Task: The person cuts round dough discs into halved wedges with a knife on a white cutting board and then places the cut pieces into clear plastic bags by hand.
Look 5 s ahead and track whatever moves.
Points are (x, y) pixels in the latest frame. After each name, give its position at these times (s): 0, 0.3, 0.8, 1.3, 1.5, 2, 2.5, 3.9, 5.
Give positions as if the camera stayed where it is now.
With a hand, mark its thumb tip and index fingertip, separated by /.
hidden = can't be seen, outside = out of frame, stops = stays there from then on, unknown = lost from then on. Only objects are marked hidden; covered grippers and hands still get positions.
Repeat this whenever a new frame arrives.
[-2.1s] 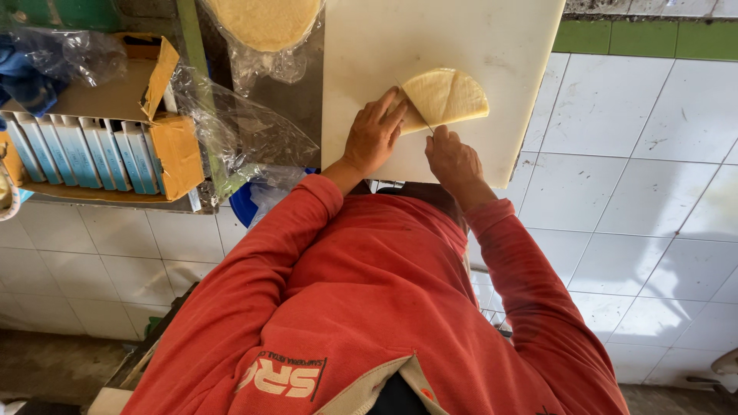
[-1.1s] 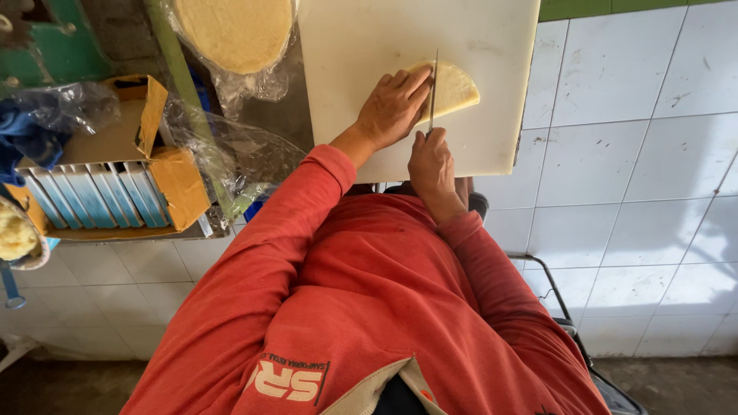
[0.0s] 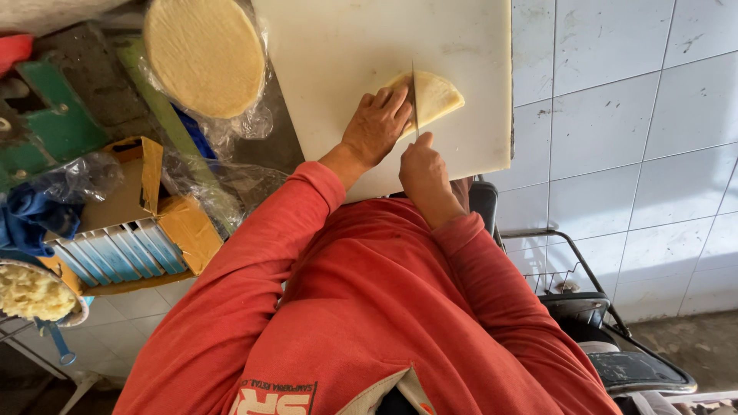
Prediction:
kitchen knife: (416, 113) (415, 112) (417, 114) (417, 111) (417, 101) (414, 117) (415, 141) (416, 105) (444, 167)
left hand: (402, 121)/(401, 110) (394, 122)/(403, 106) (400, 122)/(403, 107) (401, 120)/(403, 104) (393, 122)/(400, 103) (390, 119)/(404, 89) (403, 122)/(404, 88) (402, 125)/(406, 84) (382, 141)/(366, 126)
right hand: (407, 149)/(421, 150) (409, 148)/(422, 151) (410, 150)/(420, 152) (407, 150)/(417, 145) (414, 146)/(427, 138) (406, 157)/(415, 150) (410, 179)/(417, 184) (408, 137)/(424, 137) (450, 196)/(469, 199)

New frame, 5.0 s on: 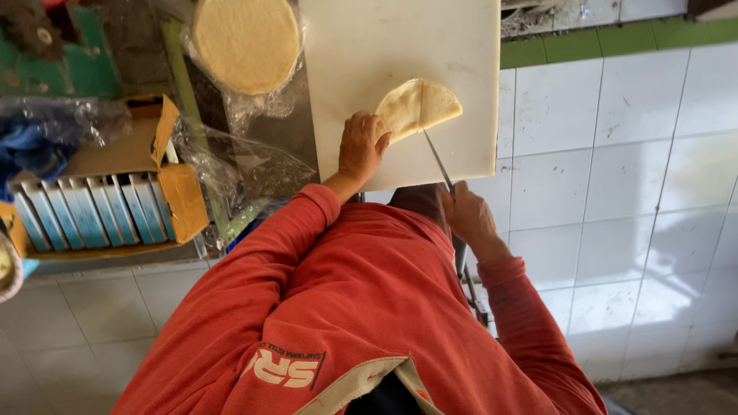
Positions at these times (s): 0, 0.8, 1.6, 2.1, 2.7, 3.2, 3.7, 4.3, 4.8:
kitchen knife: (439, 165) (406, 135) (382, 128) (376, 129) (390, 126) (441, 58) (447, 39) stops
wedge of layered dough sheets: (441, 104) (441, 104) (441, 104) (441, 104) (441, 104) (441, 104) (441, 104) (427, 88) (432, 87)
wedge of layered dough sheets: (405, 101) (405, 101) (405, 101) (405, 101) (405, 101) (405, 101) (405, 101) (398, 87) (386, 96)
wedge of layered dough sheets: (386, 122) (386, 122) (386, 122) (386, 122) (386, 122) (386, 122) (386, 122) (380, 108) (369, 117)
left hand: (389, 136)/(378, 120) (389, 138)/(381, 122) (372, 132)/(360, 116) (369, 132)/(355, 116) (366, 134)/(351, 117) (378, 116)/(359, 111) (385, 114)/(363, 119) (383, 110)/(365, 110) (365, 118)/(345, 113)
right hand: (443, 190)/(458, 196) (418, 154)/(432, 152) (393, 154)/(410, 147) (389, 158)/(407, 147) (398, 150)/(412, 139) (444, 89)/(460, 85) (458, 65)/(473, 47) (427, 92)/(445, 71) (460, 69)/(472, 43)

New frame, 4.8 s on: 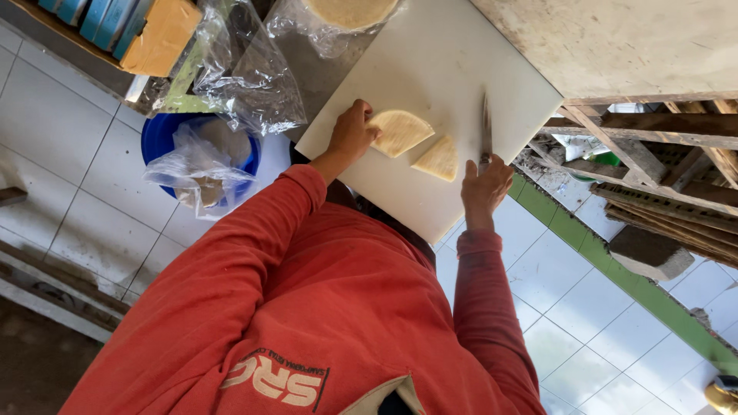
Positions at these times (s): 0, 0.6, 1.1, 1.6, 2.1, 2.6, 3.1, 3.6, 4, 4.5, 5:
kitchen knife: (485, 134) (439, 148) (402, 147) (403, 145) (406, 144) (404, 144) (404, 142) (403, 140) (406, 150) (402, 150) (405, 192)
left hand: (380, 132)/(368, 112) (371, 128)/(372, 112) (393, 144)/(397, 123) (395, 143)/(398, 123) (375, 116)/(382, 100) (389, 143)/(411, 122) (395, 146)/(414, 122) stops
right hand: (470, 166)/(493, 158) (427, 182)/(437, 172) (392, 176)/(403, 176) (391, 175)/(402, 176) (394, 174)/(403, 178) (395, 175)/(403, 179) (397, 178)/(404, 176) (396, 175)/(403, 172) (400, 185)/(406, 182) (396, 182)/(401, 179) (401, 225)/(405, 228)

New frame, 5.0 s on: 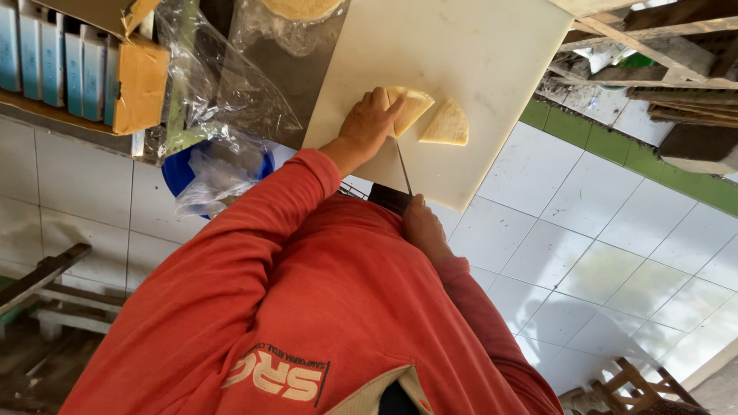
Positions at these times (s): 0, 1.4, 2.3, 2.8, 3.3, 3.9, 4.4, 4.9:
kitchen knife: (406, 176) (395, 130) (483, 126) (484, 97) stops
wedge of layered dough sheets: (412, 107) (412, 107) (412, 107) (412, 107) (412, 107) (412, 107) (428, 113) (426, 113)
wedge of layered dough sheets: (378, 121) (378, 121) (378, 121) (378, 122) (377, 123) (396, 137) (410, 132) (410, 129)
left hand: (379, 127)/(402, 97) (368, 126)/(382, 105) (377, 120)/(355, 104) (373, 124)/(359, 105) (378, 122)/(365, 109) (394, 144)/(397, 124) (418, 116)/(434, 97) (415, 109)/(438, 97)
right hand: (413, 207)/(419, 209) (401, 168)/(407, 164) (476, 147)/(490, 149) (477, 127)/(497, 110) (443, 131)/(463, 117) (400, 148)/(400, 132) (417, 127)/(414, 130) (415, 126)/(413, 135)

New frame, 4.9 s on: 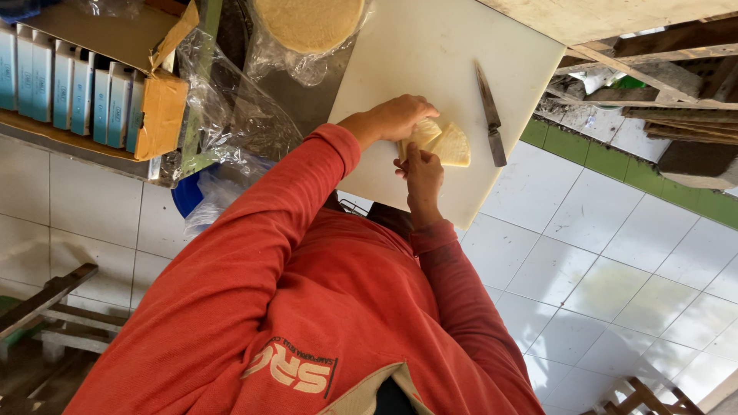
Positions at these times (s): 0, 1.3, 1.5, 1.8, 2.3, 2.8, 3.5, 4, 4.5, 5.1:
wedge of layered dough sheets: (452, 146) (443, 144) (440, 138) (441, 134) (455, 149) (466, 151) (427, 121) (428, 120) (425, 129) (420, 135)
wedge of layered dough sheets: (424, 131) (402, 134) (402, 134) (402, 134) (402, 134) (402, 134) (402, 134) (402, 134) (412, 142) (407, 149)
wedge of layered dough sheets: (408, 148) (392, 144) (392, 144) (392, 144) (392, 144) (392, 144) (392, 144) (392, 144) (407, 149) (402, 157)
left hand: (414, 128)/(435, 116) (362, 142)/(361, 113) (342, 164)/(338, 139) (332, 166)/(327, 141) (327, 181)/(323, 160) (327, 183)/(323, 165) (293, 214)/(285, 198) (292, 216)/(283, 200) (287, 213)/(279, 195) (288, 192)/(279, 178)
right hand: (413, 143)/(412, 152) (440, 146)/(458, 133) (436, 139)/(459, 123) (432, 129)/(447, 116) (443, 144)/(462, 132) (460, 148)/(469, 136) (427, 130)/(432, 116) (425, 127)/(432, 96) (425, 145)/(427, 110) (416, 154)/(422, 121)

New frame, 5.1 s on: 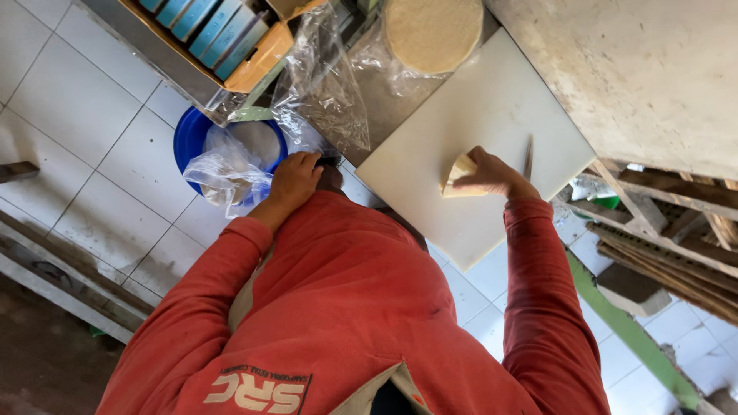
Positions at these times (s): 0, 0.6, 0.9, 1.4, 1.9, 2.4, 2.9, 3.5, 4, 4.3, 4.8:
wedge of layered dough sheets: (464, 173) (471, 231) (476, 235) (458, 200) (488, 204) (458, 184) (477, 172) (496, 155) (479, 180) (477, 177) (486, 160)
wedge of layered dough sheets: (458, 179) (461, 234) (465, 239) (448, 205) (478, 211) (455, 187) (474, 176) (491, 159) (474, 182) (472, 178) (482, 161)
wedge of layered dough sheets: (452, 183) (453, 236) (454, 240) (439, 207) (468, 213) (449, 188) (465, 175) (482, 159) (466, 182) (464, 179) (473, 163)
clear plastic bag: (323, 90) (325, 95) (342, 107) (400, 171) (420, 191) (448, 171) (483, 155) (496, 176) (489, 193) (478, 180) (480, 184)
left hand: (322, 170)/(320, 154) (334, 155)/(339, 148) (371, 155)/(356, 154) (401, 162)/(390, 158) (398, 158)/(427, 137) (455, 219)/(510, 205) (455, 247)/(523, 248) (463, 282)/(518, 260) (467, 244)/(505, 211) (466, 261)/(521, 236) (454, 147)/(410, 86)
right hand: (455, 187)/(465, 163) (474, 231)/(464, 216) (480, 239)/(464, 211) (458, 203)/(448, 175) (484, 206)/(479, 179) (464, 203)/(467, 201) (476, 177)/(481, 163) (489, 156)/(495, 146) (465, 174)/(472, 164) (478, 184)/(485, 173) (488, 161)/(492, 143)

